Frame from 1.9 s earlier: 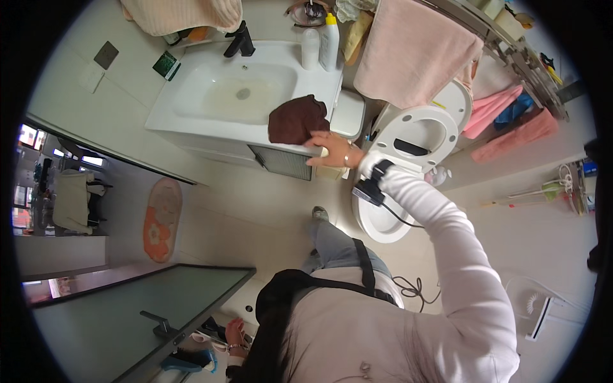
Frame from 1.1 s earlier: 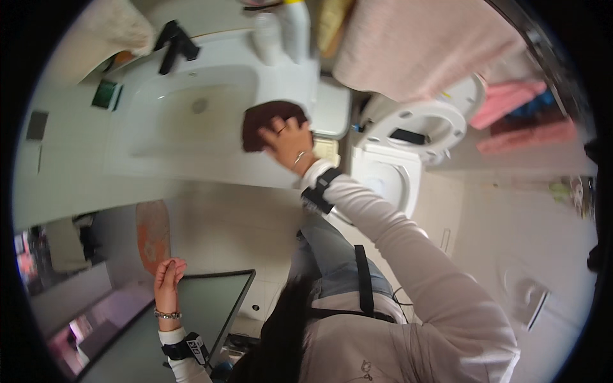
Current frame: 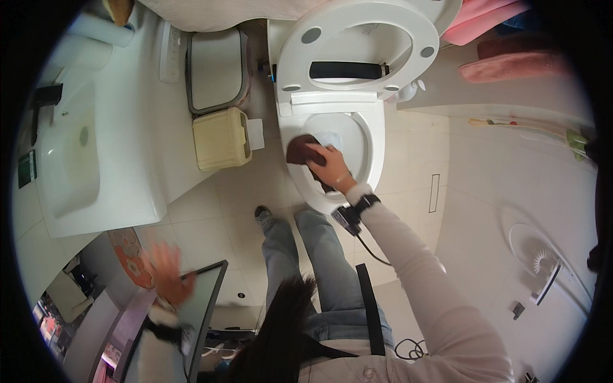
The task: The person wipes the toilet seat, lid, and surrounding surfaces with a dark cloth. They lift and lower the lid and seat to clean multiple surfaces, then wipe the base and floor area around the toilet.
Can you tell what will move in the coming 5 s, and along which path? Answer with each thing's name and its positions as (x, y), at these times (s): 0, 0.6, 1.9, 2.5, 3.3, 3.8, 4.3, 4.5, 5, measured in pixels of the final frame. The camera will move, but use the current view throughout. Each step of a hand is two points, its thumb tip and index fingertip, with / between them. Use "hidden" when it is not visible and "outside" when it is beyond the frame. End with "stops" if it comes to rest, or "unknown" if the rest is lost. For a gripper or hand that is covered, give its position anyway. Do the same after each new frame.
dark brown cloth: (307, 153) (315, 113) (301, 184) (331, 206) (375, 114) (336, 112) (325, 106) (307, 105) (359, 107)
left hand: (191, 276)/(176, 253) (165, 352)/(157, 335) (151, 208)/(150, 186) (287, 239)/(291, 233) (279, 207)/(284, 205) (273, 209)/(277, 206) (275, 204)/(279, 201) (273, 208)/(278, 206) (250, 148)/(254, 129)
right hand: (309, 164)/(307, 147) (325, 119)/(312, 109) (306, 201)/(292, 186) (329, 219)/(330, 200) (367, 111)/(382, 106) (339, 120)/(333, 107) (313, 107)/(330, 96) (292, 120)/(300, 100) (353, 111)/(363, 97)

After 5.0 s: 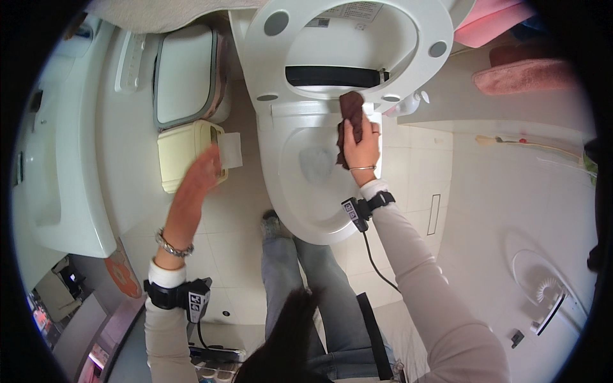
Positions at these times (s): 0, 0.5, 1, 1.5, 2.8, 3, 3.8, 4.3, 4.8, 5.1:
dark brown cloth: (351, 120) (278, 104) (304, 107) (260, 121) (280, 119) (322, 113) (293, 46) (425, 18) outside outside
left hand: (207, 172)/(216, 147) (243, 35)/(247, 22) (254, 38)/(254, 27) (254, 38)/(254, 25) (250, 38)/(250, 27) (250, 42)/(255, 29) (231, 33)/(262, 38) (234, 43)/(247, 41) (217, 37)/(245, 41) (216, 30)/(254, 38)
right hand: (344, 125)/(356, 108) (274, 105)/(293, 92) (306, 102)/(328, 100) (271, 103)/(285, 107) (274, 131)/(266, 123) (317, 129)/(311, 113) (294, 72)/(259, 45) (408, 21)/outside (371, 16)/outside (322, 30)/outside

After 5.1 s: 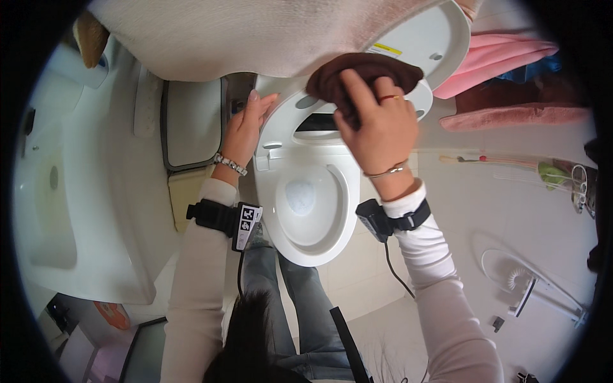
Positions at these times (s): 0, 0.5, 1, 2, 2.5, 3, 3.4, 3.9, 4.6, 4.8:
dark brown cloth: (359, 81) (299, 119) (405, 108) (407, 135) (406, 132) (409, 129) (379, 126) (404, 151) (412, 130) (393, 144)
white toilet seat: (343, 113) (351, 112) (352, 113) (383, 142) (380, 139) (382, 137) (378, 130) (357, 132) stops
pale pink towel: (244, 34) (244, 34) (244, 34) hidden hidden outside stops
left hand: (253, 91)/(276, 97) (278, 91)/(292, 90) (293, 104)/(294, 108) outside outside (307, 66)/(311, 37) (287, 120)/(295, 114) (286, 116)/(279, 104) (296, 109)/(279, 93) (295, 106)/(279, 88)
right hand: (345, 113)/(347, 78) (287, 140)/(276, 124) (394, 142)/(409, 103) (398, 159)/(414, 128) (400, 160)/(414, 127) (400, 156)/(416, 125) (354, 161)/(374, 122) (408, 144)/(411, 132) (391, 151)/(419, 130) (388, 149)/(401, 136)

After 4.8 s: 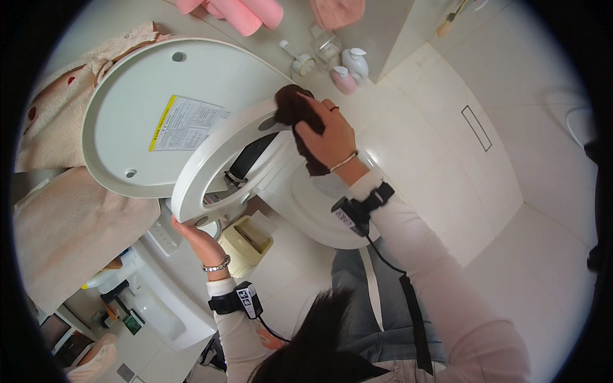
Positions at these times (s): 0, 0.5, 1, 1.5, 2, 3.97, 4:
dark brown cloth: (299, 117) (322, 131) (313, 163) (327, 145) (305, 202) (363, 208) (364, 210)
white toilet seat: (239, 163) (239, 167) (235, 158) (244, 140) (258, 130) (251, 134) (250, 134)
left hand: (174, 225)/(174, 204) (164, 230)/(165, 207) (160, 220)/(164, 199) (156, 226)/(165, 185) (163, 218)/(166, 171) (167, 214)/(166, 180) (168, 214)/(165, 180)
right hand: (298, 127)/(301, 97) (317, 129)/(329, 114) (313, 169)/(320, 148) (320, 138)/(342, 126) (300, 195)/(304, 176) (347, 209)/(352, 186) (347, 208)/(354, 187)

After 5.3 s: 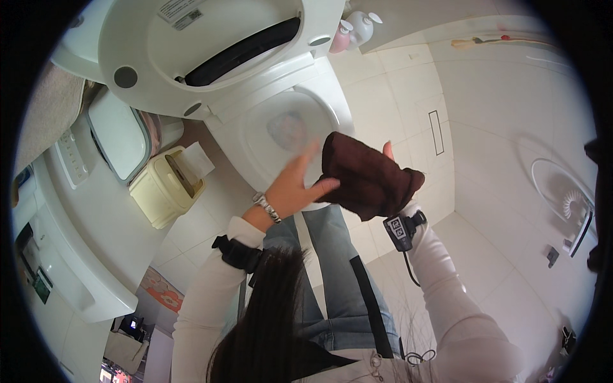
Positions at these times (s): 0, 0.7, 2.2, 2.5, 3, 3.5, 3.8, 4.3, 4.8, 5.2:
dark brown cloth: (367, 177) (326, 83) (329, 73) (325, 60) (331, 71) (333, 77) (323, 52) (338, 98) (347, 121) (331, 100)
white toilet seat: (220, 34) (211, 26) (184, 55) (183, 55) (185, 53) (186, 52) (189, 48) (197, 41) (208, 24) (200, 48)
left hand: (326, 185)/(311, 144) (146, 104)/(102, 106) (139, 118)/(83, 127) (139, 120)/(81, 131) (141, 118)/(83, 129) (140, 118)/(81, 129) (141, 118)/(81, 125) (146, 114)/(88, 113) (160, 116)/(99, 108) (220, 177)/(189, 158)
right hand: (386, 144)/(347, 150) (323, 90)/(321, 70) (323, 60)/(332, 56) (321, 54)/(333, 49) (324, 61)/(336, 57) (328, 68)/(339, 64) (321, 47)/(332, 43) (336, 99)/(345, 94) (343, 120)/(349, 110) (325, 101)/(331, 90)

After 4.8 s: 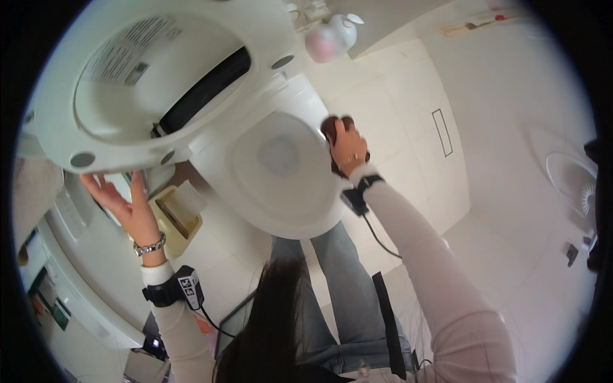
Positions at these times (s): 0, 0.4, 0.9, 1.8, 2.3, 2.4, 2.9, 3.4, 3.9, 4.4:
dark brown cloth: (336, 137) (317, 118) (221, 159) (237, 178) (210, 158) (211, 158) (204, 153) (209, 152) (207, 154) (212, 162)
white toilet seat: (161, 77) (163, 96) stops
left hand: (137, 172)/(86, 172) (208, 213)/(178, 198) (245, 266)/(244, 255) (238, 274)/(239, 265) (241, 276)/(241, 268) (241, 276)/(240, 268) (237, 274)/(237, 265) (237, 274)/(237, 266) (242, 275)/(243, 267) (246, 274)/(247, 268)
right hand: (332, 137)/(337, 125) (311, 119)/(316, 107) (235, 167)/(220, 155) (242, 190)/(225, 171) (208, 164)/(202, 141) (212, 167)/(202, 146) (198, 160)/(201, 136) (201, 158)/(204, 128) (199, 156)/(206, 129) (203, 161)/(206, 134)

